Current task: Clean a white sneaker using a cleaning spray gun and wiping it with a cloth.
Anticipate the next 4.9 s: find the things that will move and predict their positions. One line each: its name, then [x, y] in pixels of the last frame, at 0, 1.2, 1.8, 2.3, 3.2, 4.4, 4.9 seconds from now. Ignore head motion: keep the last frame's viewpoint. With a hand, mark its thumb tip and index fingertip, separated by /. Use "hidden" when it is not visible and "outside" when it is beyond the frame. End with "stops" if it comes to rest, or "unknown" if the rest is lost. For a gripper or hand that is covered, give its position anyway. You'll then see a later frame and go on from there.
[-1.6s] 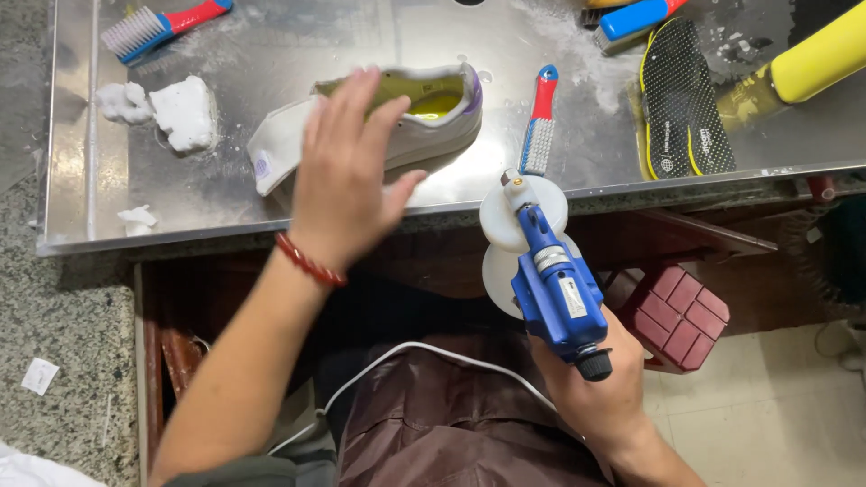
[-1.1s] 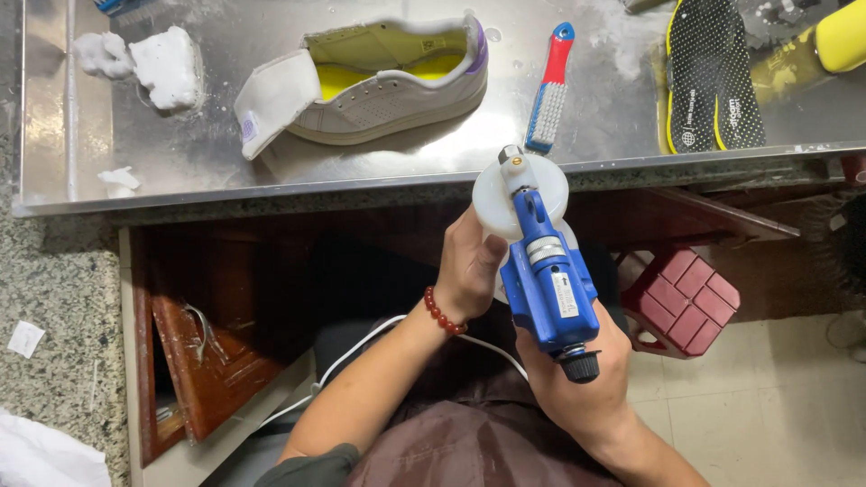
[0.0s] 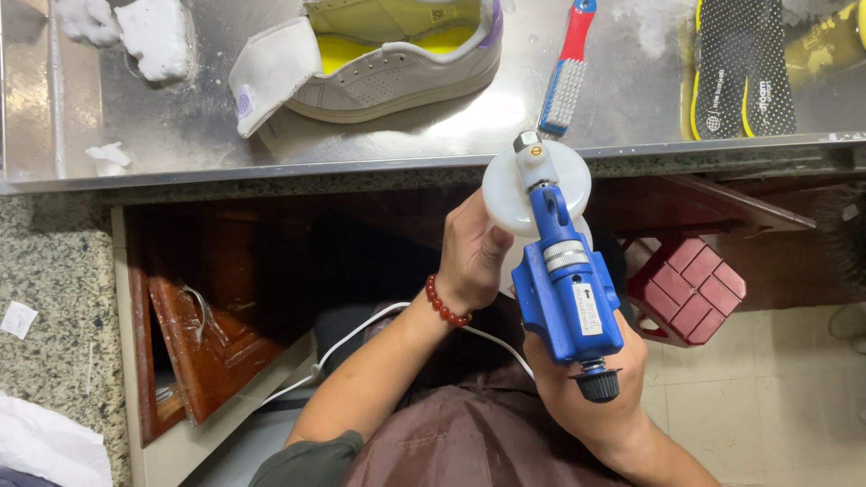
blue spray gun with white bottle: [562, 262] [570, 254] [568, 256] [523, 304] [534, 279] [523, 264] [524, 271]
left hand: [502, 230]/[526, 178] [502, 229]/[531, 169] [497, 230]/[528, 173] [534, 273]/[517, 217] [517, 257]/[487, 192] [526, 255]/[493, 190] [525, 256]/[493, 193]
right hand: [529, 327]/[535, 301] [530, 323]/[533, 299] [526, 326]/[529, 300] [499, 381]/[514, 327] [509, 379]/[509, 365] [512, 368]/[515, 354] [509, 372]/[511, 364]

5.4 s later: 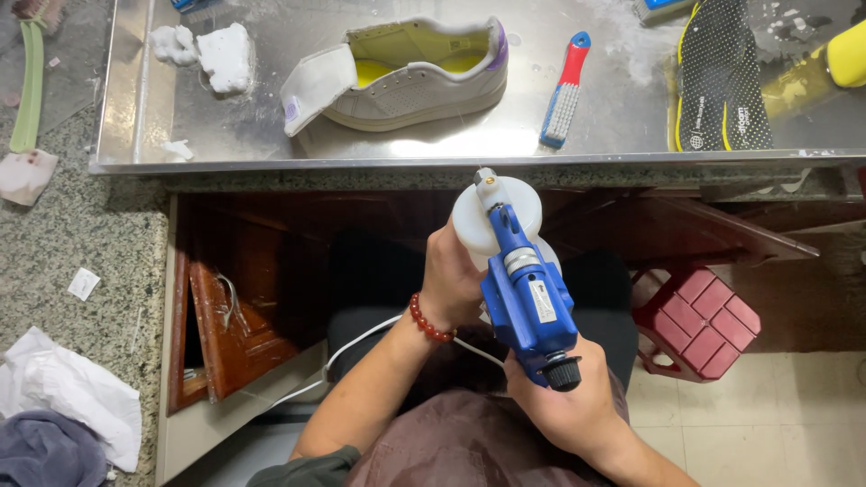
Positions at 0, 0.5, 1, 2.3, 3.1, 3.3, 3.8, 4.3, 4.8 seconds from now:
blue spray gun with white bottle: [521, 269] [514, 267] [493, 269] [505, 269] [517, 269] [516, 269] [521, 270] [528, 272] [545, 269]
left hand: [524, 252]/[500, 200] [513, 249]/[491, 198] [496, 249]/[470, 199] [510, 249]/[486, 200] [518, 250]/[497, 202] [521, 253]/[497, 203] [523, 253]/[502, 204] [533, 252]/[509, 201] [547, 252]/[527, 200]
right hand: [509, 364]/[514, 360] [504, 361]/[508, 359] [490, 360]/[492, 333] [498, 366]/[503, 343] [505, 363]/[515, 353] [505, 366]/[516, 357] [509, 366]/[519, 359] [514, 367]/[521, 358] [521, 363]/[530, 361]

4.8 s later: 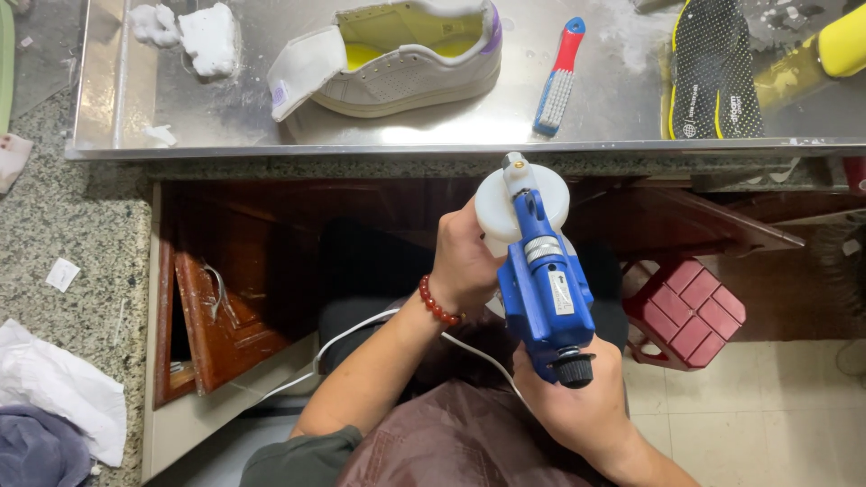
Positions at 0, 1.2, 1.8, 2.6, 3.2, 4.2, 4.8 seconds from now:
blue spray gun with white bottle: [541, 257] [550, 258] [555, 253] [610, 209] [642, 163] [640, 181] [644, 174]
left hand: [543, 240]/[523, 187] [546, 235]/[527, 174] [543, 228]/[528, 171] [580, 197]/[555, 141] [620, 169]/[581, 103] [604, 165]/[573, 111] [606, 162]/[578, 98]
right hand: [517, 352]/[526, 350] [522, 351]/[527, 352] [522, 346]/[525, 344] [582, 337]/[584, 324] [652, 317]/[648, 284] [645, 331]/[640, 313] [642, 327]/[634, 290]

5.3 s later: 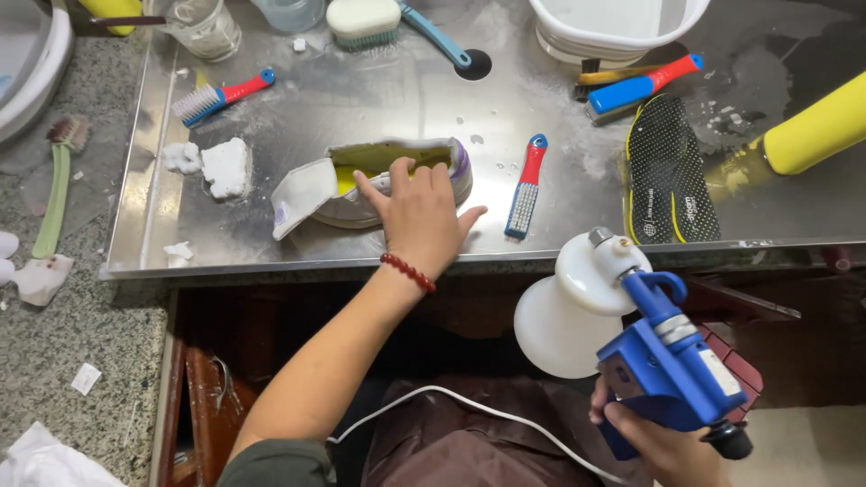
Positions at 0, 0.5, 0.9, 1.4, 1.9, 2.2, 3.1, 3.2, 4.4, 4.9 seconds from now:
blue spray gun with white bottle: [647, 344] [582, 365] [571, 354] [559, 352] [552, 358] [570, 357] [567, 320] [565, 320] [557, 327] [568, 271]
white sneaker with purple heel: [379, 185] [395, 186] [393, 187] [399, 184] [395, 194] [422, 168] [439, 168] [441, 166] [435, 169] [407, 133]
left hand: [477, 207]/[442, 174] [404, 244]/[407, 210] [404, 252]/[399, 211] [436, 269]/[414, 221] [439, 254]/[359, 207] [410, 248]/[415, 201] [410, 240]/[433, 229] [414, 237]/[435, 229] [401, 237]/[425, 220] [388, 194]/[406, 152]
right hand: [609, 408]/[609, 374] [568, 416]/[570, 388] [561, 431]/[563, 393] [579, 429]/[554, 425] [550, 435]/[551, 409] [564, 431]/[566, 403] [580, 404]/[576, 377] [577, 405]/[564, 364] [580, 411]/[558, 369] [592, 361]/[584, 328]

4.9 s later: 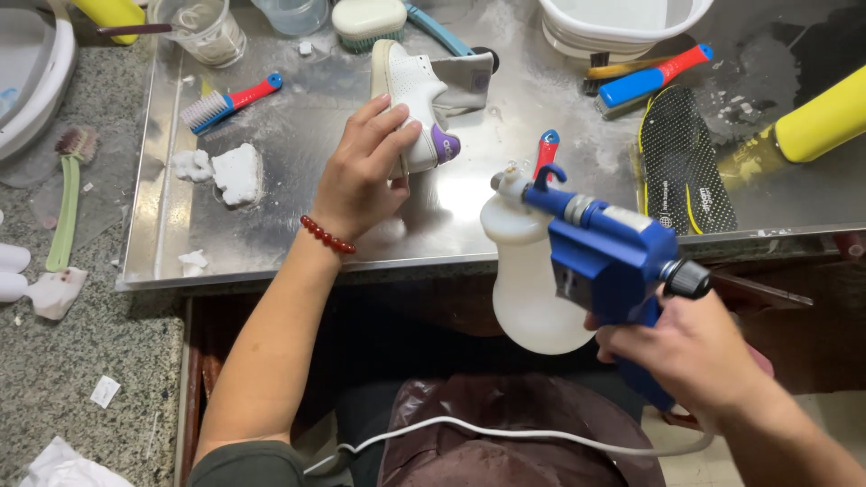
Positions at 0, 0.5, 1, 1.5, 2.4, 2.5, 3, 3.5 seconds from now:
blue spray gun with white bottle: [582, 246] [592, 158] [597, 172] [590, 323] [583, 334] [585, 335] [584, 330] [584, 326]
white sneaker with purple heel: [417, 108] [408, 83] [418, 98] [435, 117] [434, 124] stops
left hand: [397, 173]/[417, 128] [390, 153]/[408, 99] [399, 162]/[400, 106] [416, 174]/[423, 132] [418, 176]/[425, 133] [418, 176]/[424, 133] [416, 173]/[421, 134] [415, 170]/[420, 131]
right hand: [607, 336]/[599, 303] [637, 239]/[634, 229] [637, 265]/[632, 241] [570, 399]/[575, 381] [575, 402]/[574, 394] [576, 405]/[575, 392] [575, 400]/[574, 390] [582, 398]/[579, 389]

